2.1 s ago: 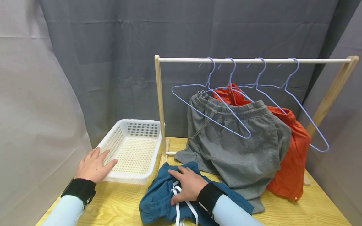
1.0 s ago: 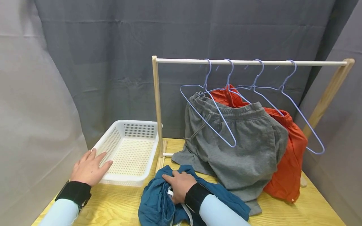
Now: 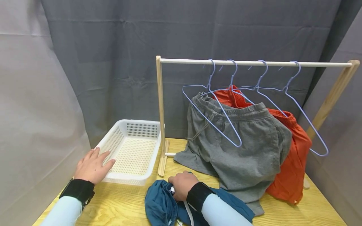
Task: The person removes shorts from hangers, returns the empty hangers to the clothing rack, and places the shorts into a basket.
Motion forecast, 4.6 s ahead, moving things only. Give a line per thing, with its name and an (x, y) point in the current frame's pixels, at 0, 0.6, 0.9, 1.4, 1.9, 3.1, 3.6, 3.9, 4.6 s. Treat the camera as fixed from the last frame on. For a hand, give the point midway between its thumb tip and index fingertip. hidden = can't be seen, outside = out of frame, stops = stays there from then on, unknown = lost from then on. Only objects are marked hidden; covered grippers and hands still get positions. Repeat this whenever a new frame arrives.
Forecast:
teal shorts with white drawstring: (173, 205) (176, 205) (179, 205) (178, 203) (177, 195) (166, 160) (155, 140) (146, 127) (126, 113)
right hand: (178, 189) (180, 185) (182, 183) (181, 182) (178, 171) (167, 135) (156, 113) (148, 100) (138, 86)

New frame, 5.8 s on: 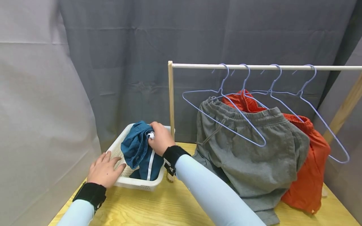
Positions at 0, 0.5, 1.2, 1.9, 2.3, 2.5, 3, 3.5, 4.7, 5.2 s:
teal shorts with white drawstring: (143, 152) (142, 161) (138, 164) (138, 165) (141, 163) (144, 164) (162, 167) stops
left hand: (130, 160) (130, 160) (130, 160) (130, 160) (130, 159) (130, 160) (130, 161) (130, 160) (138, 154) (170, 144)
right hand: (155, 132) (155, 144) (148, 163) (149, 168) (148, 159) (150, 157) (165, 160) (191, 163) (251, 179) (253, 179)

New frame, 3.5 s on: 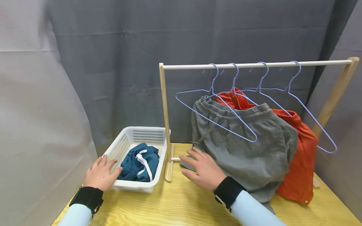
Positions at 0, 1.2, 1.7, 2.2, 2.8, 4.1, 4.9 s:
left hand: (126, 163) (134, 157) (165, 144) (172, 120) (174, 112) (174, 115) (174, 115)
right hand: (186, 162) (245, 175) (247, 175) (246, 175) (247, 175) (255, 160) (267, 117)

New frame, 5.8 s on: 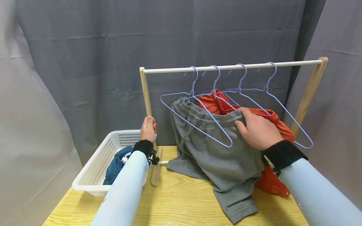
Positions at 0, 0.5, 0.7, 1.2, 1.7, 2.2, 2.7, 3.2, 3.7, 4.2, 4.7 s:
gray shorts: (221, 148) (221, 148) (223, 145) (225, 142) (228, 150) (228, 157) (228, 163) (224, 171) (219, 177) stops
lavender wire hanger: (213, 94) (215, 95) (218, 92) (229, 86) (228, 95) (223, 110) (222, 121) (213, 139) (210, 148) (207, 149) (207, 149)
right hand: (240, 116) (245, 111) (250, 108) (261, 104) (263, 113) (258, 126) (257, 138) (251, 151) (249, 157) (245, 159) (246, 158)

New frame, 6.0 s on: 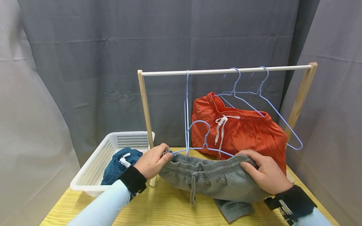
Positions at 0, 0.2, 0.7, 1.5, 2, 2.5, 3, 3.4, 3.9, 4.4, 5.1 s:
gray shorts: (214, 178) (214, 178) (214, 180) (214, 186) (213, 187) (211, 186) (209, 184) (205, 183) stops
lavender wire hanger: (205, 149) (205, 148) (205, 148) (205, 151) (204, 152) (199, 149) (195, 147) (191, 147) (187, 145) (186, 144) (185, 140)
left hand: (177, 153) (177, 153) (180, 155) (181, 155) (179, 155) (174, 152) (172, 151) (166, 152) (163, 150) (162, 150) (161, 148)
right hand: (242, 158) (242, 158) (241, 159) (239, 162) (241, 165) (243, 175) (244, 173) (247, 173) (248, 177) (252, 180) (256, 184)

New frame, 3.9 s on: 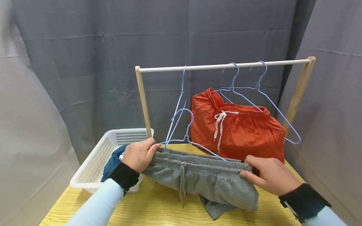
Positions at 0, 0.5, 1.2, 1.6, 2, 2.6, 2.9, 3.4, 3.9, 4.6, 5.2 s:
gray shorts: (204, 180) (204, 179) (204, 178) (204, 179) (204, 180) (204, 179) (204, 178) (203, 180) (201, 186) (199, 191) (198, 192)
left hand: (162, 147) (161, 147) (160, 144) (161, 146) (161, 147) (162, 147) (163, 147) (165, 148) (166, 148) (168, 149) (169, 151)
right hand: (247, 172) (251, 174) (255, 178) (255, 180) (253, 181) (249, 173) (247, 170) (243, 171) (241, 170) (249, 157) (246, 161)

